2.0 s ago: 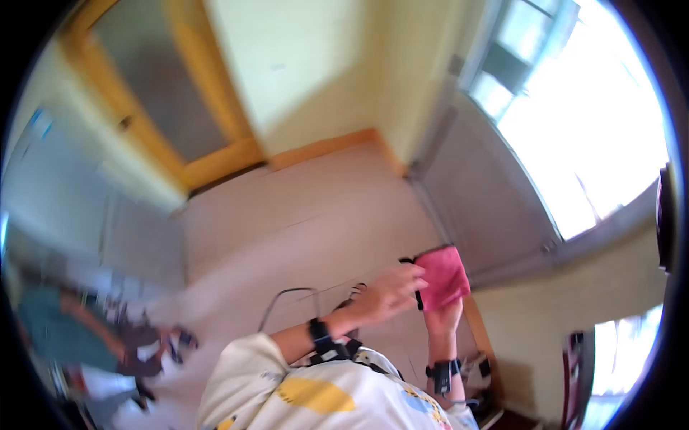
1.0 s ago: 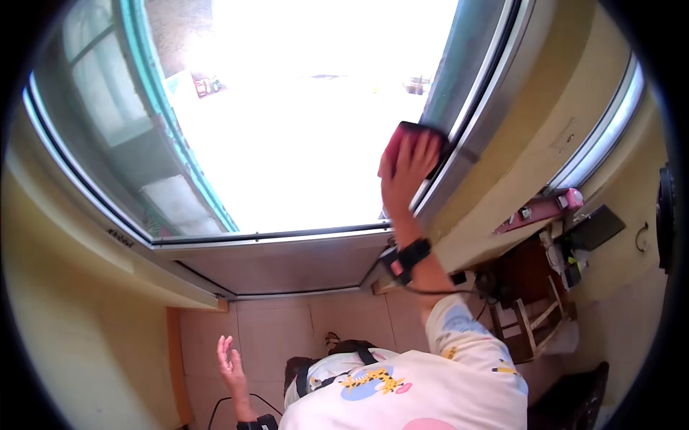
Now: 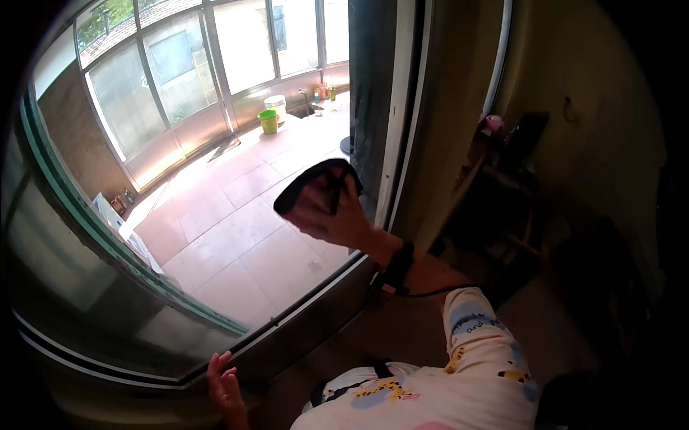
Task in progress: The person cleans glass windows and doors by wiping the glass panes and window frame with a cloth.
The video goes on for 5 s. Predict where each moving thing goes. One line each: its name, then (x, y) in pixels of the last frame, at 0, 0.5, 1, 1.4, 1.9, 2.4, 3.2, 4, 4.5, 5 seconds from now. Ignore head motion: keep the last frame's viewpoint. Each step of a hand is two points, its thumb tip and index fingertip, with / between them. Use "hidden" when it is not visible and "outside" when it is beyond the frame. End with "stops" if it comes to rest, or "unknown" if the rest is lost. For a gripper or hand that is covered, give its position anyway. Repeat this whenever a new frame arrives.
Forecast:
pink cloth with black trim: (318, 191) (232, 196) (138, 198) outside outside (84, 55) hidden hidden hidden outside
left hand: (228, 377)/(212, 356) (209, 394)/(194, 371) (157, 399)/(132, 371) (156, 399)/(121, 371) (185, 367)/(145, 331) (199, 394)/(159, 369) unknown
right hand: (311, 186)/(316, 151) (240, 200)/(223, 163) (166, 213)/(121, 201) (151, 75)/(124, 37) (185, 49)/(151, 15) (112, 142)/(68, 124) unknown

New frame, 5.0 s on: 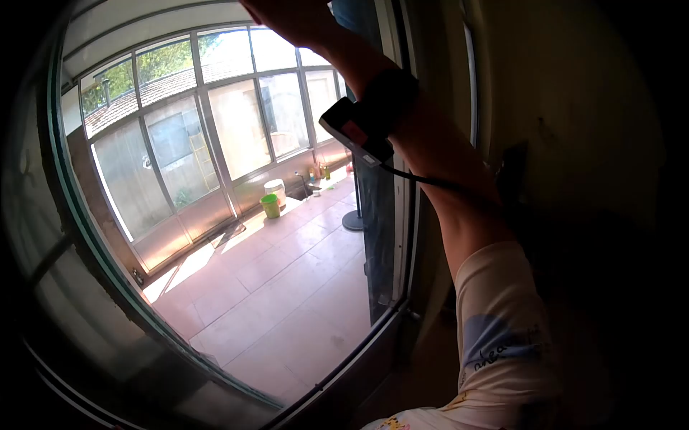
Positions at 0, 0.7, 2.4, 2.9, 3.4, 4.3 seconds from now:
pink cloth with black trim: (347, 5) (373, 65) hidden (242, 148) (389, 89) (489, 71)
right hand: outside (360, 77)/(361, 46) unknown

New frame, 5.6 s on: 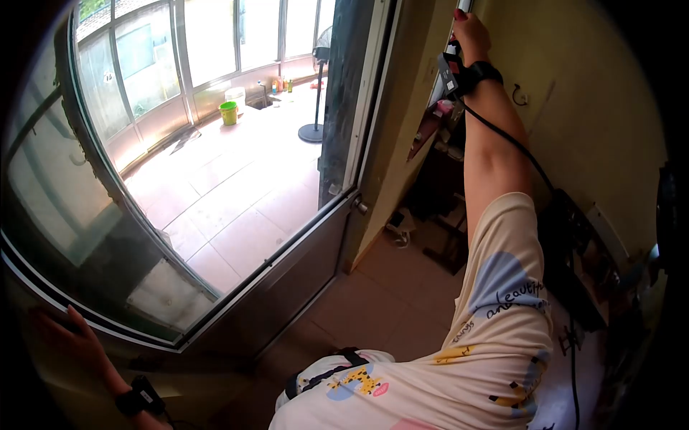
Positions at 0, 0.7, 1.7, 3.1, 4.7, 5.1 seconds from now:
pink cloth with black trim: (460, 16) hidden outside (78, 127) (22, 150) (19, 154)
right hand: (454, 12)/(460, 16) outside unknown

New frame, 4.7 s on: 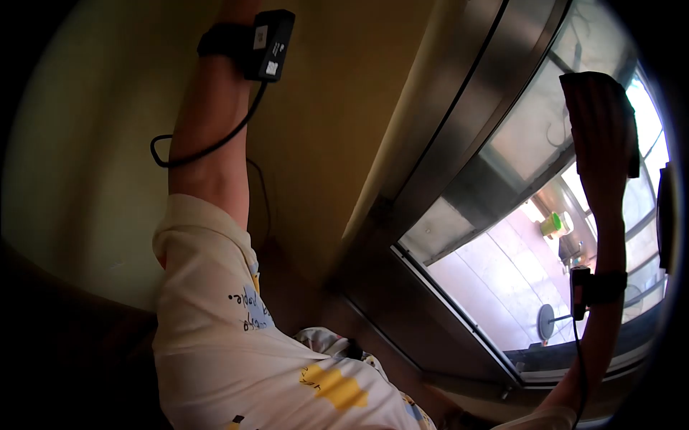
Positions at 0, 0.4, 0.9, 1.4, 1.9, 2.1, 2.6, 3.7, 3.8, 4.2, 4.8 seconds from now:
pink cloth with black trim: (600, 118) (605, 124) hidden hidden (597, 120) hidden hidden (640, 314) (603, 289) (627, 357) (558, 375)
left hand: outside outside (578, 113)/(582, 52) (550, 67)/(552, 23) (561, 78)/(547, 21) (552, 74)/(539, 14) (569, 97)/(558, 34) (565, 84)/(558, 37) (562, 82)/(556, 36) (566, 89)/(560, 39) (555, 86)/(547, 32)

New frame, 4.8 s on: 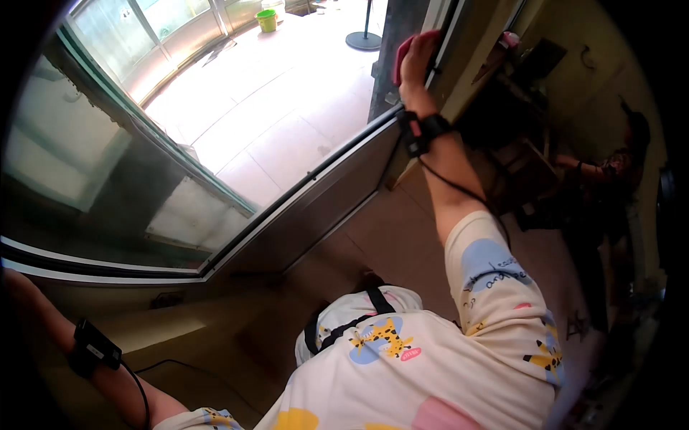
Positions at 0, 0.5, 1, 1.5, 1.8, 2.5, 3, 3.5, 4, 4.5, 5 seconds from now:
pink cloth with black trim: (415, 57) (395, 95) (392, 92) (352, 116) (383, 88) (296, 126) (272, 150) (183, 214) (343, 82) (327, 102) (258, 174)
right hand: (406, 49)/(420, 48) (403, 75)/(414, 73) (377, 90)/(395, 80) (353, 107)/(376, 91) (374, 85)/(393, 78) (288, 136)/(284, 107) (259, 172)/(245, 162) (200, 228)/(179, 235) (305, 106)/(324, 74) (294, 140)/(295, 116) unknown

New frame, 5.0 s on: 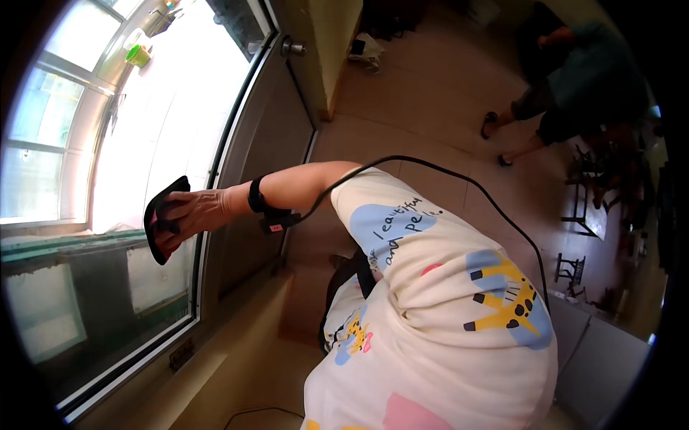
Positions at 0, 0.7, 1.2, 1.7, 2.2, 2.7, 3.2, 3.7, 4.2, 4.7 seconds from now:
pink cloth with black trim: (160, 225) (182, 295) (175, 275) (178, 127) (187, 125) (182, 152) (154, 206) (91, 184) (216, 109) (234, 42)

